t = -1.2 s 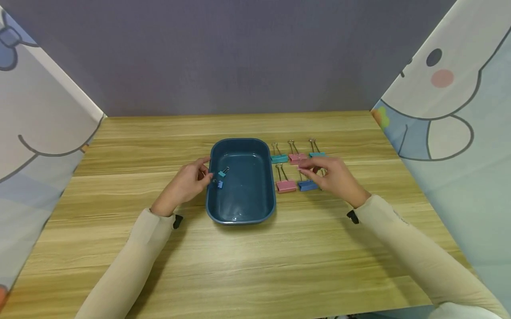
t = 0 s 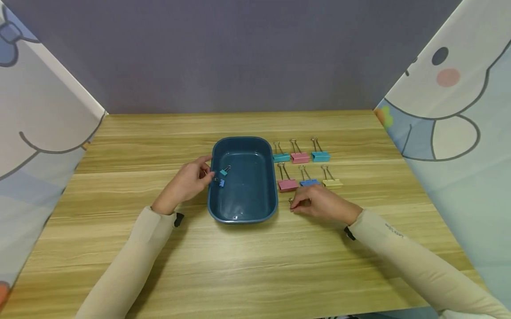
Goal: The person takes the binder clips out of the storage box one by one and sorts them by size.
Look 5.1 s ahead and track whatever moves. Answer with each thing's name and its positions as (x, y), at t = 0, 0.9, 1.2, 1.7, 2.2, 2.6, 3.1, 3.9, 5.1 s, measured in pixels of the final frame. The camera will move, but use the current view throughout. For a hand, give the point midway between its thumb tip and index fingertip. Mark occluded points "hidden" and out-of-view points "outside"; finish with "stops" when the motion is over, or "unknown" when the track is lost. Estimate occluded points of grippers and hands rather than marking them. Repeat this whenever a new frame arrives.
small blue binder clip: (222, 183) (222, 183) (222, 183) (222, 183) (222, 183) (222, 183) (222, 183) hidden (229, 173)
right hand: (293, 216) (291, 212) (287, 200) (269, 177) (248, 170) (235, 173) (227, 181) (223, 192) (226, 177)

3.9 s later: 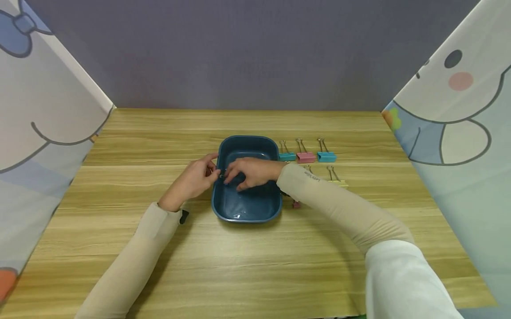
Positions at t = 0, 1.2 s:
right hand: (228, 190) (232, 174)

